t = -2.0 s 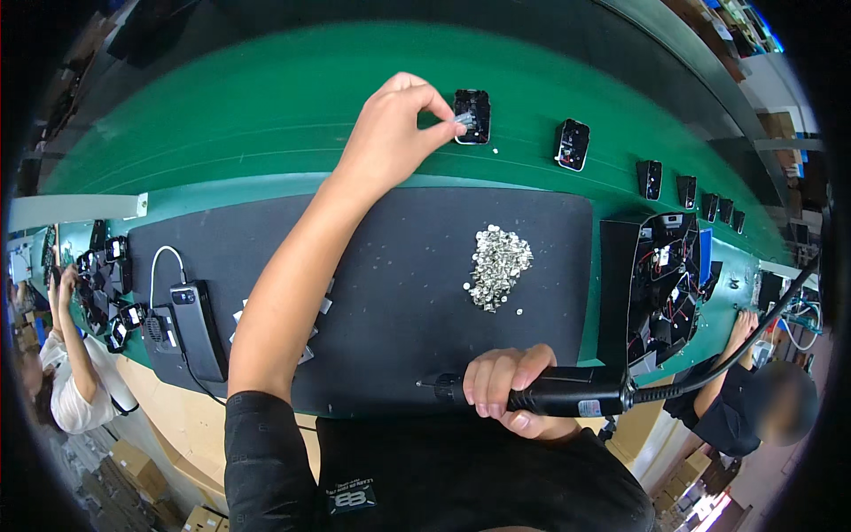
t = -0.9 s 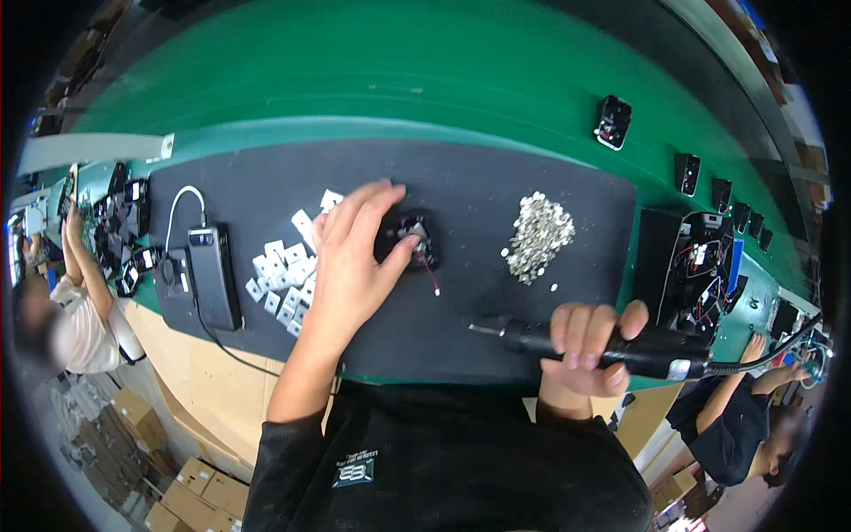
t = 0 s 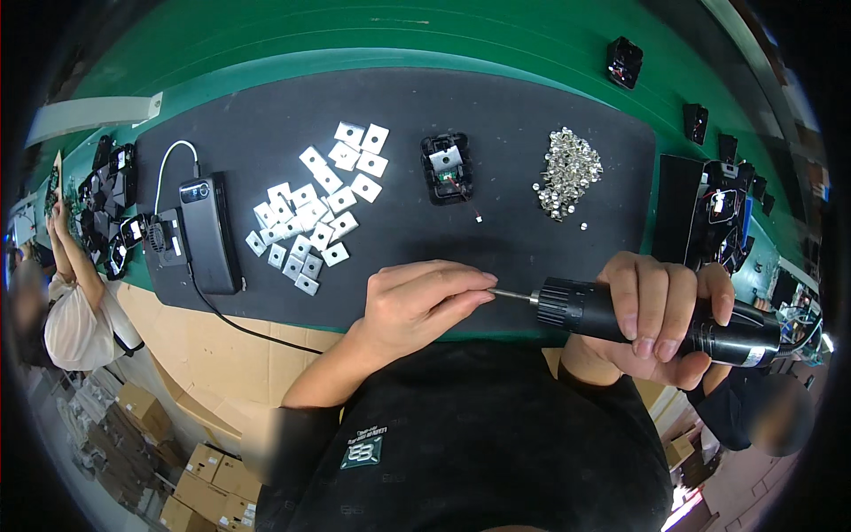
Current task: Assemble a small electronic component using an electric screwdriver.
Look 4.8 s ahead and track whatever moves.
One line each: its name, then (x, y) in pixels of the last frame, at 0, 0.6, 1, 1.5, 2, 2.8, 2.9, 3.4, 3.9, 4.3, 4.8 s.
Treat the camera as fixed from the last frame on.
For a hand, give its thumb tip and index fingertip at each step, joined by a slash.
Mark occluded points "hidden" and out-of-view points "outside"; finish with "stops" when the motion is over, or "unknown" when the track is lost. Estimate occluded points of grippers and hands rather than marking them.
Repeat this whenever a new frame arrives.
black electric screwdriver: (652, 319) (650, 306) (657, 295) (650, 286) (651, 233) (606, 193) (600, 194) (600, 185) (625, 224) (614, 229) (585, 235)
black plastic housing with circuit board: (447, 168) (447, 168) (447, 168) (447, 168) (450, 188) (463, 190) (463, 189) (478, 188) (445, 179) (167, 140) (144, 183)
small metal plate with hole: (445, 158) (445, 158) (445, 158) (445, 158) (457, 172) hidden hidden hidden hidden hidden hidden
left hand: (485, 295)/(484, 278) (483, 290)/(483, 271) (481, 284)/(482, 266) (485, 287)/(482, 244) (454, 221)/(465, 138) (473, 224)/(475, 147) (474, 222)/(476, 148) (492, 216)/(490, 145) (474, 211)/(447, 127) (203, 142)/(157, 122) (220, 157)/(175, 128)
right hand: (691, 381)/(722, 315) (687, 366)/(709, 295) (700, 352)/(722, 282) (691, 351)/(711, 279) (683, 292)/(705, 216) (619, 237)/(648, 176) (606, 232)/(638, 185) (619, 214)/(645, 152) (603, 229)/(623, 172) (598, 245)/(620, 187) (584, 251)/(613, 201)

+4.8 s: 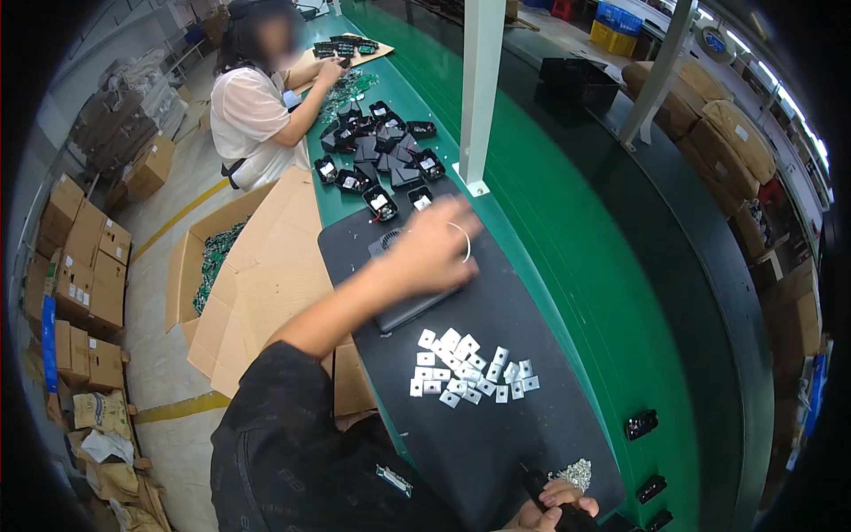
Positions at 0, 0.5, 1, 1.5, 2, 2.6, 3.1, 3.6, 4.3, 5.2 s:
black electric screwdriver: (558, 505) (563, 513) (575, 514) outside outside (601, 531) (598, 530) outside outside outside
left hand: (469, 279)/(480, 231) (496, 393)/(513, 363) (500, 395)/(515, 372) (504, 402)/(512, 392) (500, 480)/(491, 487) (527, 486)/(534, 477) (532, 478)/(539, 474) (532, 478)/(545, 479) (542, 464)/(554, 464) (532, 477)/(545, 479)
right hand: (552, 511)/(583, 501) (554, 509)/(584, 498) (564, 506)/(592, 494) (594, 528)/(620, 519) outside/(627, 531) outside/(626, 520) (604, 531)/(622, 517) outside/(617, 529) outside outside

